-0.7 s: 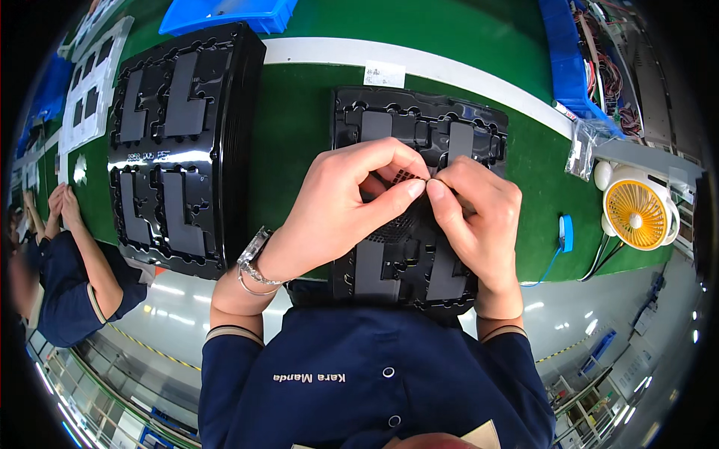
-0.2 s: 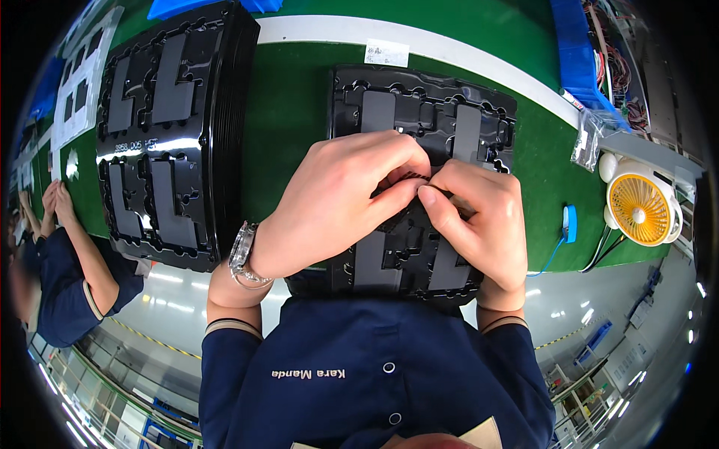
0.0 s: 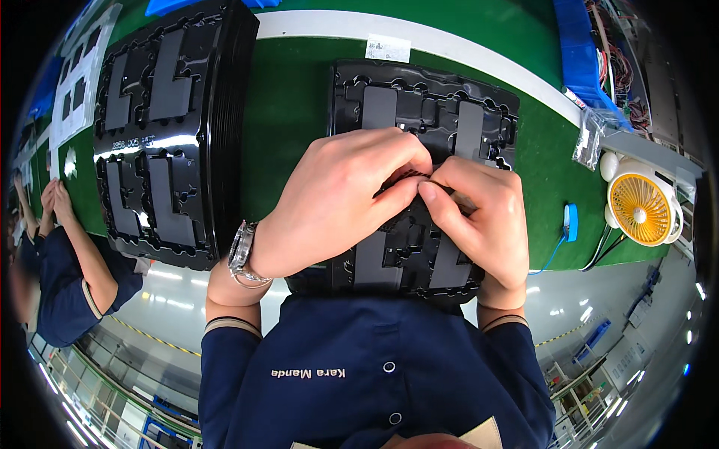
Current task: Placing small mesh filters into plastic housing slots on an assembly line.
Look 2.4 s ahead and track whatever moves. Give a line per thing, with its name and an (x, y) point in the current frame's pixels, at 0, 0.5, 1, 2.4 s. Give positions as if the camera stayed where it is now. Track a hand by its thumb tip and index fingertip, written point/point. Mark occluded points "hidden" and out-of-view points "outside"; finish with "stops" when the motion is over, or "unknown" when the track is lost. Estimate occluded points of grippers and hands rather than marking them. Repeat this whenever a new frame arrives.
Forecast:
sheet of black mesh filters: (400, 200) (404, 196) (405, 203) (409, 212)
left hand: (407, 182)/(412, 168) (418, 168)/(418, 162) (418, 175)/(420, 165) (418, 179)/(422, 169)
right hand: (425, 189)/(434, 188) (441, 169)/(448, 174) (439, 176)/(451, 183) (439, 180)/(452, 184)

